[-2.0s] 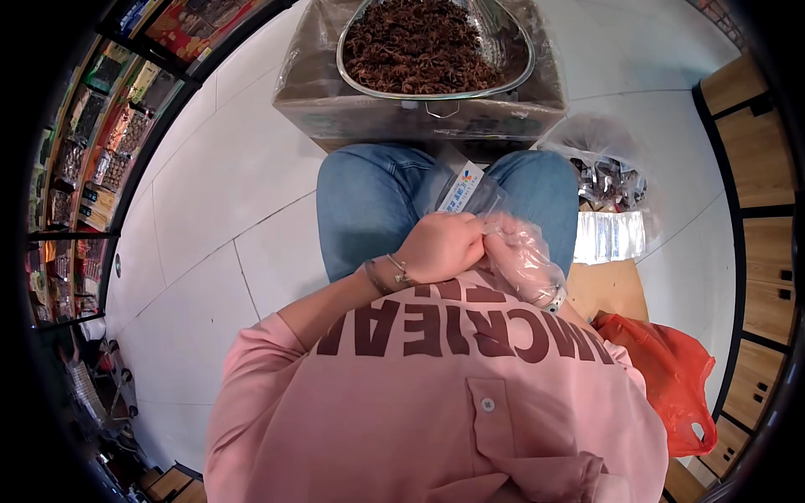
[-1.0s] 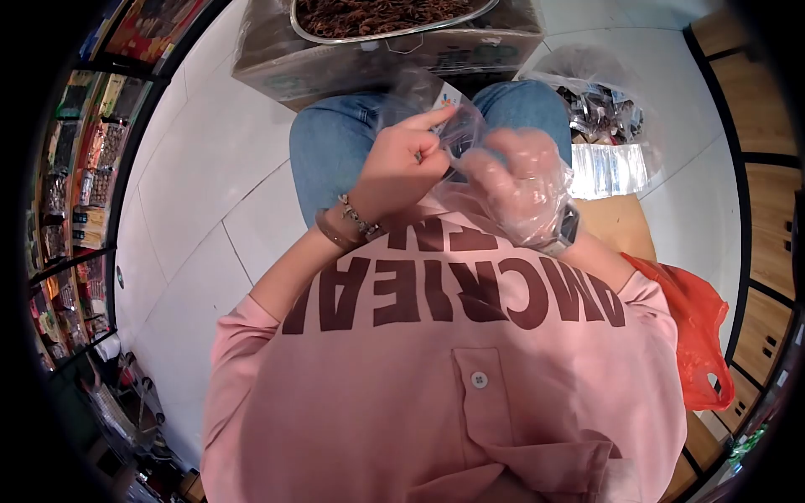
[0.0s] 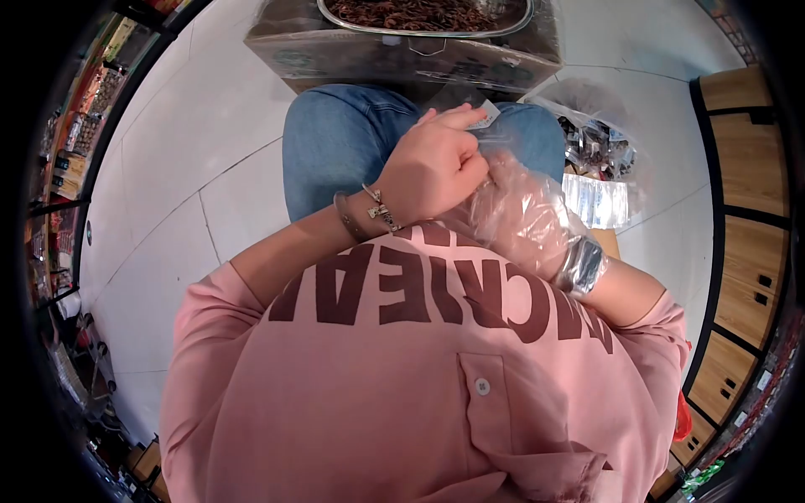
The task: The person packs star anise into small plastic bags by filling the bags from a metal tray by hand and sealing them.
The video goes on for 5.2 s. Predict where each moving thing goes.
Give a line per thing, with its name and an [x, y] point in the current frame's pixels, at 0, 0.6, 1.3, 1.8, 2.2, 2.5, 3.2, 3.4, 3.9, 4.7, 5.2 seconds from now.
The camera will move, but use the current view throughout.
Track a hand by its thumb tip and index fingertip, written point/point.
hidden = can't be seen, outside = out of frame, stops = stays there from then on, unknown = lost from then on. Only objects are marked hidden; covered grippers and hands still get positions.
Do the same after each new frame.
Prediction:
clear zip bag with white and blue label: [468, 116] [424, 94] [417, 101] [369, 76] [360, 57] [377, 79] [369, 36] outside outside outside outside
handful of star anise: hidden hidden hidden hidden [408, 9] [407, 12] outside outside outside hidden hidden
left hand: [473, 160]/[451, 171] [449, 201]/[517, 113] [429, 138]/[428, 78] [393, 112]/[364, 37] [381, 94]/[346, 22] [382, 119]/[378, 34] [405, 48]/[380, 3] outside outside outside outside
right hand: [477, 206]/[477, 189] [474, 202]/[452, 163] [450, 107]/[427, 94] [396, 14]/outside [402, 22]/[403, 5] [402, 25]/[404, 9] outside outside outside unknown

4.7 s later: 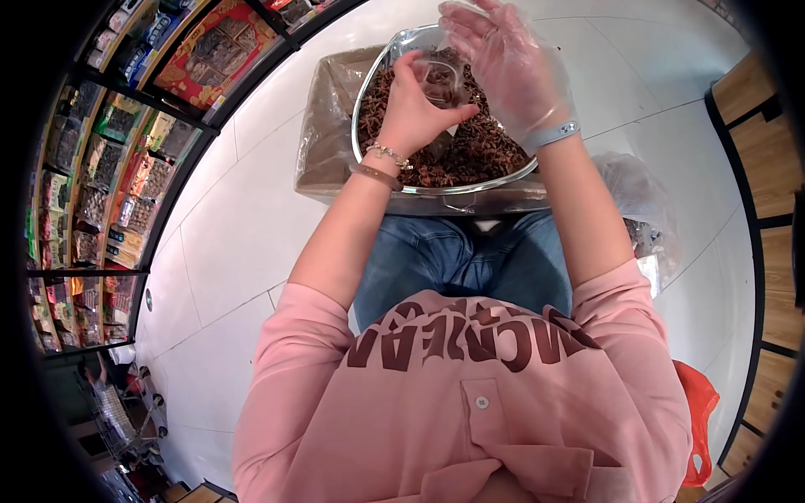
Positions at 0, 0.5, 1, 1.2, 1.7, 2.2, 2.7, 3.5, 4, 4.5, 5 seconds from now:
clear zip bag with white and blue label: [439, 101] [435, 105] [361, 91] [351, 101] [361, 106] [395, 120] [446, 112] [439, 101] [436, 103] [429, 98] [422, 106]
handful of star anise: hidden hidden hidden hidden [465, 145] [480, 123] [498, 41] [442, 69] hidden hidden hidden
left hand: [477, 112]/[418, 54] [465, 79]/[405, 51] [381, 92]/[322, 70] [378, 112]/[315, 83] [399, 131]/[331, 77] [415, 147]/[369, 88] [469, 136]/[424, 71] [467, 118]/[407, 66] [460, 113]/[401, 62] [457, 112]/[390, 56] [453, 118]/[392, 54]
right hand: [494, 1]/outside [476, 54]/[471, 42] [455, 160]/[482, 130] [456, 156]/[479, 137] [456, 165]/[474, 144] [475, 139]/[479, 128] [472, 82]/[468, 51] [458, 52]/[451, 49] [452, 45]/[429, 45] [461, 31]/[444, 29] [429, 105]/[422, 88]

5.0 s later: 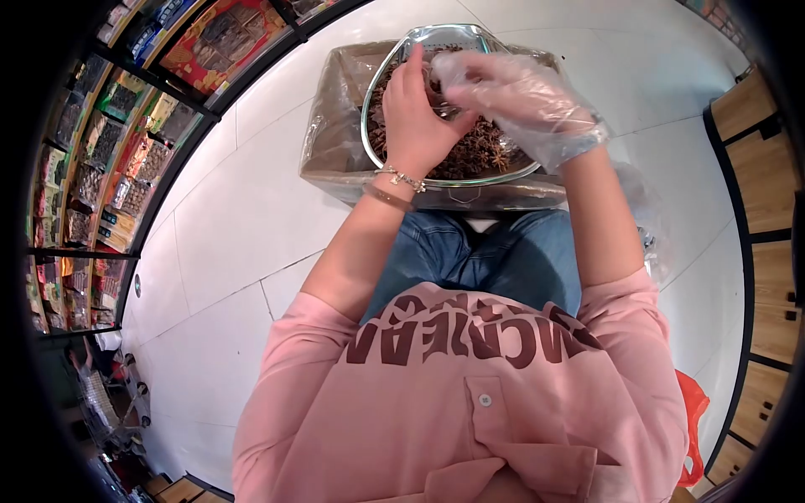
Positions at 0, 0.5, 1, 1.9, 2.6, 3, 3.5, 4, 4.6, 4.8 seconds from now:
clear zip bag with white and blue label: [443, 96] [443, 105] [449, 106] [458, 111] [457, 98] [449, 128] [466, 152] [568, 30] [577, 40] [540, 89]
left hand: [469, 111]/[418, 44] [481, 116]/[421, 42] [483, 126]/[422, 42] [377, 114]/[402, 118] [406, 139]/[430, 146] [380, 126]/[411, 112] [399, 131]/[431, 122] [362, 136]/[382, 124] [366, 137]/[380, 125] [373, 140]/[386, 128]
right hand: [454, 92]/[445, 78] [450, 100]/[465, 89] [459, 117]/[476, 116] [531, 69]/[534, 77] [521, 79]/[530, 92] [524, 94]/[513, 81] [483, 102]/[496, 100] [586, 53]/[588, 64] [587, 44]/[578, 51] [581, 54]/[578, 65]

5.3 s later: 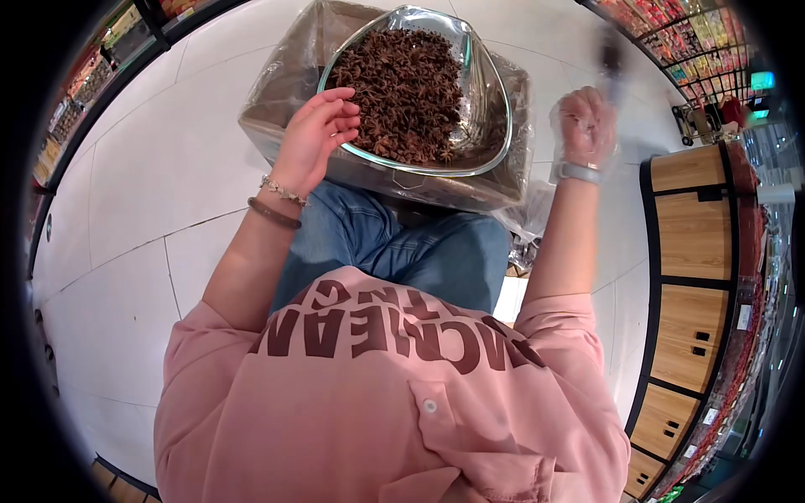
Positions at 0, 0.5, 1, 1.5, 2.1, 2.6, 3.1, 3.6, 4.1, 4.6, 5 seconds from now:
clear zip bag with white and blue label: [610, 65] [541, 77] [450, 142] [414, 160] [342, 200] [352, 205] [358, 207] [360, 163] [427, 115] [437, 99] [438, 87]
handful of star anise: hidden hidden hidden hidden hidden [420, 136] [429, 138] [467, 120] [466, 69] [452, 69] [459, 71]
left hand: [337, 101]/[351, 93] [332, 94]/[350, 88] [442, 186]/[445, 73] [446, 210]/[385, 82] [375, 235]/[317, 142] [374, 236]/[347, 153] [383, 241]/[351, 163] [392, 203]/[344, 119] [449, 138]/[417, 44] [455, 119]/[420, 34] [454, 110]/[421, 25]
right hand: [585, 80]/[568, 81] [531, 96]/[532, 108] [490, 97]/[479, 112] [443, 131]/[447, 141] [416, 142]/[433, 120] [414, 151]/[418, 127] [419, 143]/[428, 136] [467, 100]/[465, 94] [488, 64]/[473, 43] [456, 62]/[448, 51] [478, 46]/[468, 25]

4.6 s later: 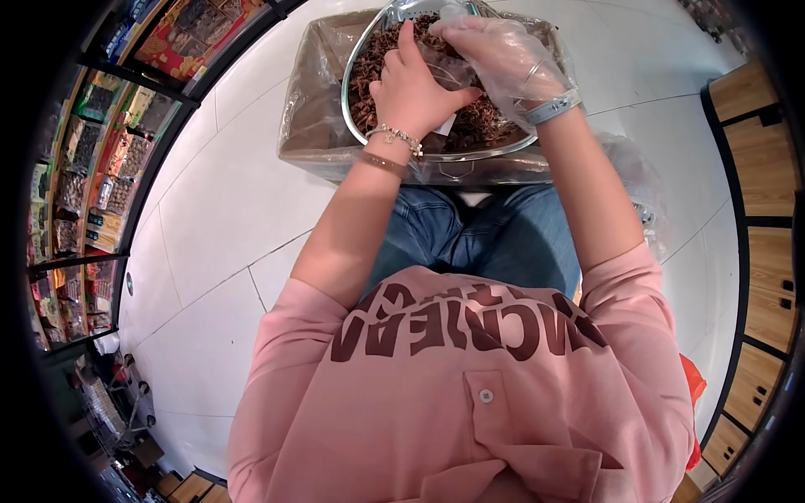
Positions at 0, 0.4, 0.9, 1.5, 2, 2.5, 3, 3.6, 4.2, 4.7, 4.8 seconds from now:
clear zip bag with white and blue label: [449, 82] [445, 69] [446, 70] [436, 58] [452, 68] [448, 87] [448, 94] [446, 90] [435, 91] [440, 199] [442, 203]
left hand: [476, 96]/[404, 24] [471, 87]/[400, 16] [471, 86]/[397, 14] [478, 81]/[391, 11] [483, 98]/[408, 15] [481, 110]/[407, 28] [477, 113]/[410, 30] [478, 118]/[408, 26] [474, 120]/[391, 27] [438, 195]/[453, 165] [440, 200]/[454, 172]
right hand: [448, 40]/[437, 31] [457, 16]/outside outside/[452, 5] [468, 16]/[458, 17] [460, 7]/[459, 12] [459, 58]/[466, 52] [456, 60]/[467, 57] [462, 71]/[459, 60] [448, 96]/[453, 82] [486, 137]/[483, 139] [491, 157]/[491, 159]

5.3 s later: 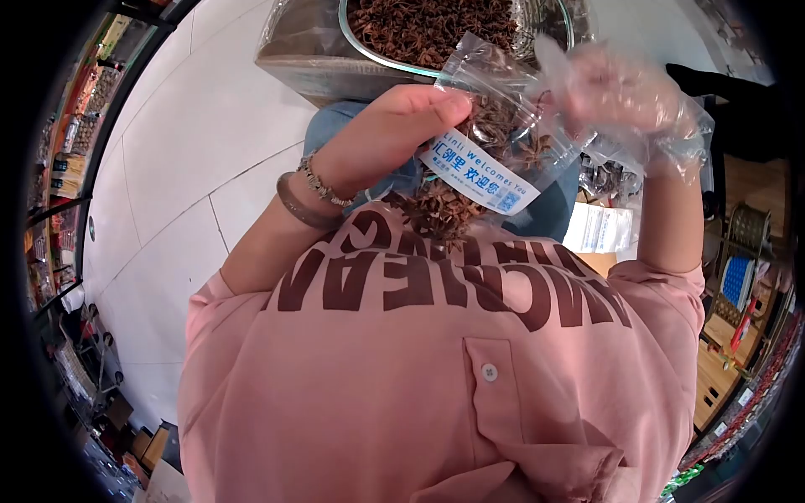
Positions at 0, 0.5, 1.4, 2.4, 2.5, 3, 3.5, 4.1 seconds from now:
clear zip bag with white and blue label: [475, 157] [481, 164] [469, 182] [458, 180] [457, 183] [451, 196] [461, 164] [471, 184]
left hand: [468, 109]/[487, 118] [463, 105]/[488, 112] [472, 140]/[482, 141] [470, 125]/[482, 133] [469, 124]/[481, 133] [458, 132]/[466, 147] [455, 115]/[462, 104] [462, 164]/[458, 158]
right hand: [561, 110]/[543, 102] [609, 74]/[571, 90] [554, 108]/[528, 121] [548, 107]/[525, 113] [554, 104]/[529, 110] [516, 142]/[496, 137] [529, 132]/[517, 113] [528, 173]/[509, 166]

